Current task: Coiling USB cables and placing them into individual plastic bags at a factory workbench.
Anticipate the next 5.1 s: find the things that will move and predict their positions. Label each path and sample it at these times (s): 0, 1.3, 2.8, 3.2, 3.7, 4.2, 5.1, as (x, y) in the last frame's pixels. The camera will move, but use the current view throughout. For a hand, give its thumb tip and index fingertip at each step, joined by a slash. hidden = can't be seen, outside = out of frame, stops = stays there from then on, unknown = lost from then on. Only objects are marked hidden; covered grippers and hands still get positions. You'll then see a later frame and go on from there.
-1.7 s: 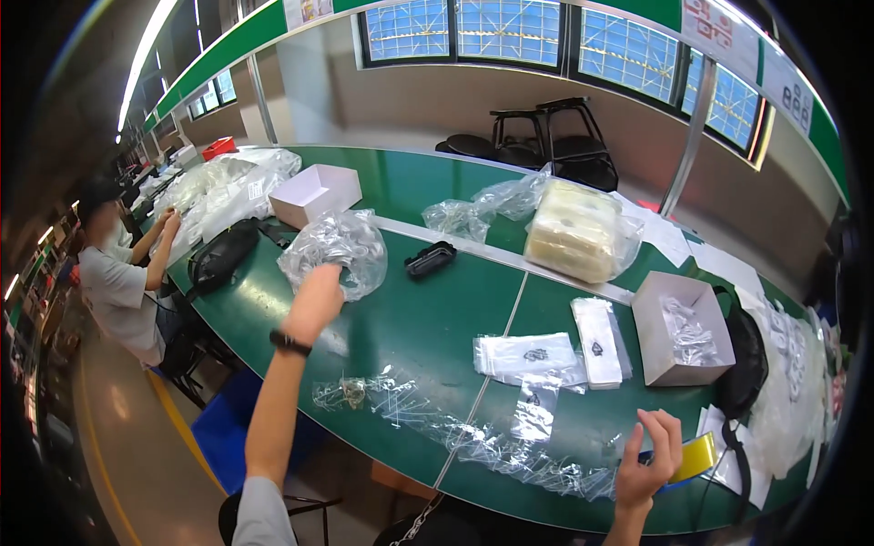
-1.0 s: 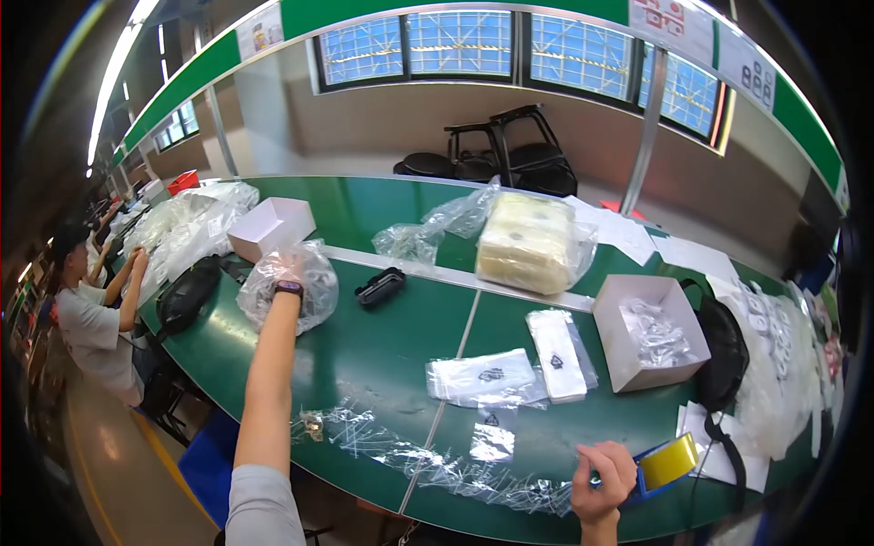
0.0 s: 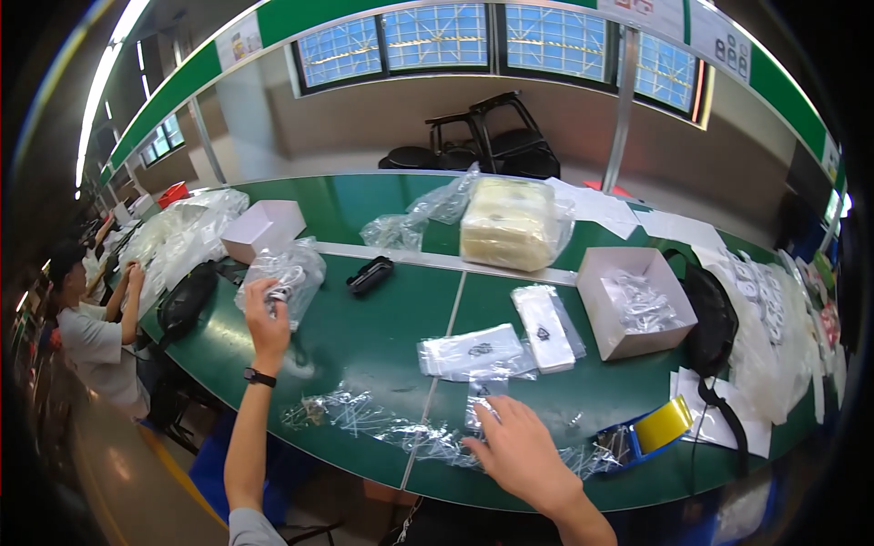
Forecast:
coiled white USB cable: hidden (504, 341) (537, 336) (546, 343) (545, 346) (549, 330) (544, 344)
coiled white USB cable: (275, 296) (419, 345) (382, 341) stops
small clear plastic bag: (483, 400) (483, 400) (472, 334) (495, 350) (450, 327) (479, 339) (489, 349)
small clear plastic bag: hidden hidden hidden (471, 392) (495, 409) stops
left hand: (278, 298)/(278, 282) (430, 336)/(431, 322) (476, 322)/(477, 322) (491, 341)/(497, 349) (457, 312)/(462, 322) (471, 325)/(478, 334) (494, 356)/(493, 351)
right hand: (469, 443)/(480, 412) (496, 366)/(511, 351) (514, 341)/(522, 337) (520, 342)/(520, 343) (522, 345)/(524, 347) (540, 330)/(539, 330) (538, 348)/(547, 332)

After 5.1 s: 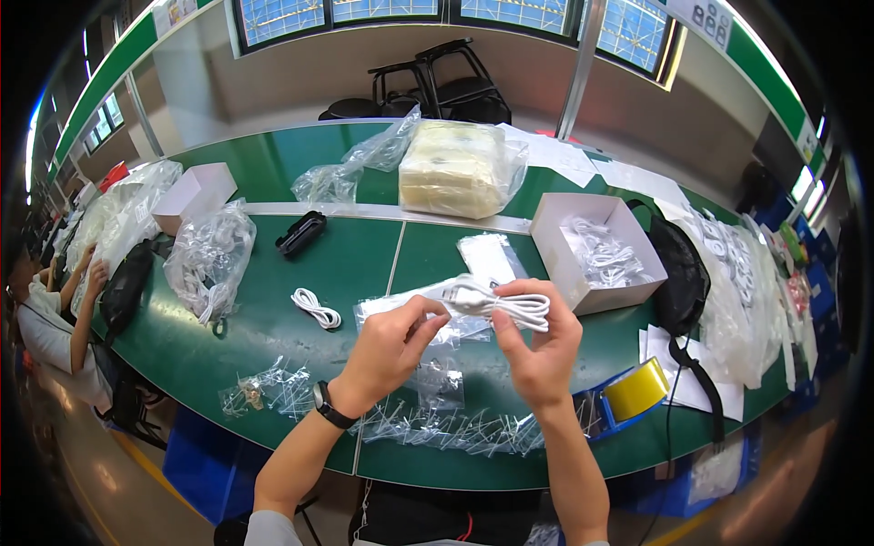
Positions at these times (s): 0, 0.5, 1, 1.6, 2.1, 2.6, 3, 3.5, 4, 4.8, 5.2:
coiled white USB cable: (500, 304) (497, 314) (485, 322) (484, 315) (467, 321) (466, 324) (438, 342) (437, 321) (442, 332) (447, 336) (463, 344)
small clear plastic bag: (434, 311) (443, 335) (448, 349) (448, 344) (445, 352) (451, 349) (439, 346) (443, 318) (442, 327) (444, 329) (459, 338)
left hand: (442, 319)/(440, 312) (454, 342)/(453, 318) (467, 361)/(472, 332) (462, 342)/(463, 324) (462, 340)/(463, 318) (463, 346)/(468, 330) (453, 325)/(457, 311) (436, 315)/(452, 308) (429, 311)/(434, 303) (429, 315)/(437, 300) (463, 345)/(466, 330)
right hand: (492, 310)/(502, 289) (503, 294)/(510, 312) (472, 314)/(479, 330) (476, 303)/(477, 322) (464, 316)/(467, 341) (476, 304)/(476, 333) (459, 319)/(463, 308) (443, 335)/(447, 316) (468, 310)/(459, 306) (479, 312)/(469, 304) (487, 302)/(479, 297)

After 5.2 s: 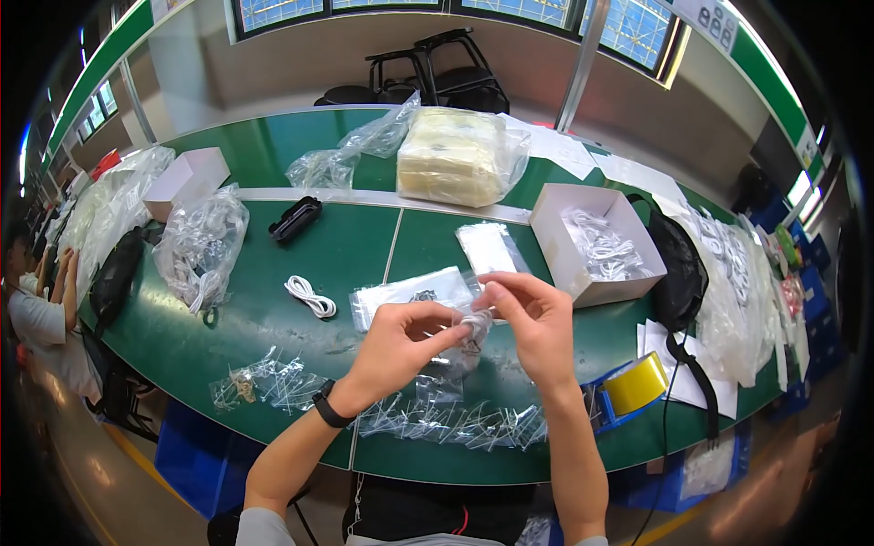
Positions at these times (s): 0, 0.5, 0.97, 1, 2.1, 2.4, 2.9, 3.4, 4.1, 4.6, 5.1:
coiled white USB cable: (467, 334) (533, 333) (594, 330) stops
coiled white USB cable: (310, 296) (310, 296) (310, 296) (310, 296) (386, 251) (456, 264) (493, 293) (493, 301) (487, 319) (509, 294) (487, 295)
small clear plastic bag: (467, 329) (534, 336) (582, 340) stops
small clear plastic bag: (440, 384) (440, 384) (428, 377) (432, 371) (257, 232) (337, 297) (351, 337) (362, 358) (369, 358) (395, 329) (418, 318)
left hand: (464, 335)/(466, 320) (433, 315)/(425, 303) (286, 270)/(271, 271) (297, 264)/(285, 268) (287, 232)/(293, 227) (366, 274)/(371, 277) (402, 309)/(398, 316) (415, 326)/(413, 344) (417, 331)/(414, 341) (412, 305)/(418, 324) (410, 300)/(418, 340)
right hand: (489, 291)/(481, 286) (576, 283)/(598, 262) (432, 342)/(450, 341) (435, 334)/(452, 334) (396, 270)/(406, 262) (468, 287)/(476, 279) (502, 305)/(514, 301) (503, 304)/(511, 298) (492, 316)/(502, 310) (518, 286)/(523, 293) (500, 297)/(505, 294)

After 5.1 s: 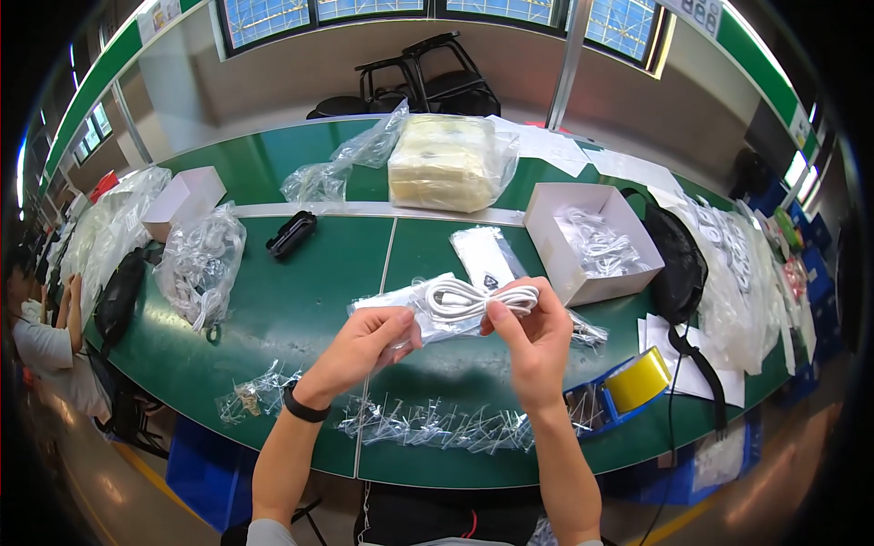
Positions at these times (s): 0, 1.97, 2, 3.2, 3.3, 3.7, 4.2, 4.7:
coiled white USB cable: (479, 300) (451, 342) (450, 343) (459, 357) (458, 355) (480, 330) (439, 353) (448, 356)
small clear plastic bag: (407, 328) (428, 371) (427, 372) (455, 377) (452, 377) (470, 353) (424, 390) (429, 388)
left hand: (405, 309)/(416, 348) (458, 366)/(464, 358) (457, 367)/(464, 358) (475, 359)/(486, 360) (470, 351)/(483, 351) (477, 361)/(486, 355) (456, 369)/(470, 355) (452, 366)/(474, 336)
right hand: (493, 301)/(498, 298) (454, 323)/(474, 310) (451, 324)/(475, 312) (470, 323)/(492, 323) (467, 326)/(484, 325) (502, 309)/(508, 308) (467, 333)/(465, 321) (481, 325)/(486, 321)

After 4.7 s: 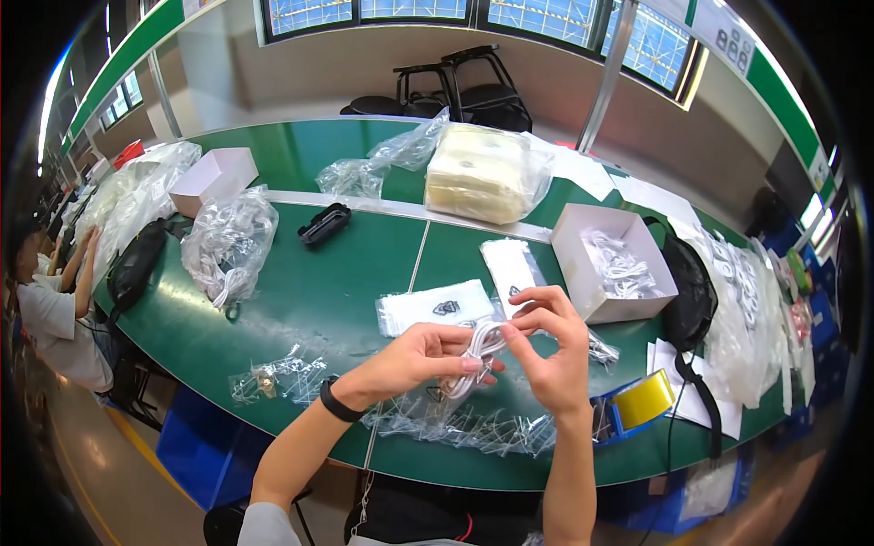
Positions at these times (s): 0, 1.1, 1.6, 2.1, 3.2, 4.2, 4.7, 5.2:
coiled white USB cable: (474, 356) (494, 339) (467, 361) (449, 343) (522, 333) (569, 362) stops
coiled white USB cable: hidden hidden hidden hidden hidden hidden (243, 261) (310, 317)
small clear plastic bag: (452, 386) (450, 390) (446, 390) (444, 360) (520, 333) (566, 358) stops
left hand: (478, 367)/(499, 341) (476, 359)/(494, 335) (473, 359)/(490, 331) (451, 333)/(462, 318) (421, 296)/(434, 283) (243, 278)/(236, 274) (246, 268)/(241, 259) (297, 283)/(314, 279)
right hand: (510, 330)/(514, 326) (521, 315)/(522, 305) (499, 336)/(498, 322) (474, 341)/(486, 305) (525, 311)/(525, 303) (432, 328)/(437, 322) (449, 307)/(452, 308) (469, 290)/(464, 287)

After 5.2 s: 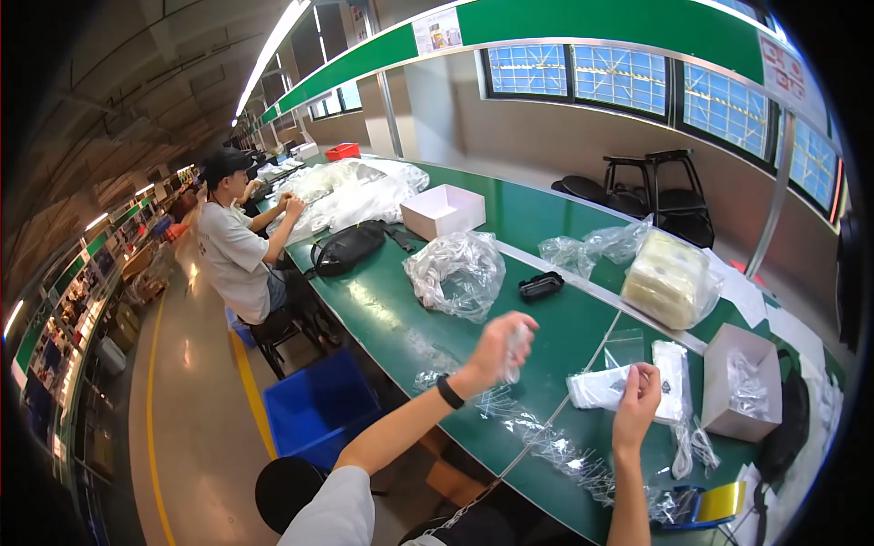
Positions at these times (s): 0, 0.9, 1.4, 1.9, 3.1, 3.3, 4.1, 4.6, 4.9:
coiled white USB cable: (516, 349) (595, 369) (581, 372) (664, 350) (673, 362) (670, 366) (654, 373) (696, 359) (666, 370)
small clear plastic bag: (625, 358) (607, 335) (560, 302) (605, 332) (608, 366) (609, 363) (619, 367) (614, 368) (613, 372)
left hand: (518, 321)/(530, 323) (614, 342)/(618, 345) (556, 299)/(563, 291) (599, 330)/(600, 334) (611, 354)/(618, 366) (610, 350)/(618, 365) (616, 370)/(615, 366) stops
right hand: (637, 371)/(634, 368) (579, 386)/(586, 384) (595, 379)/(590, 374) (677, 361)/(679, 353) (683, 368)/(687, 357) (686, 367)/(689, 357) (671, 366)/(663, 366) (717, 362)/(710, 356) (681, 369)/(683, 360)

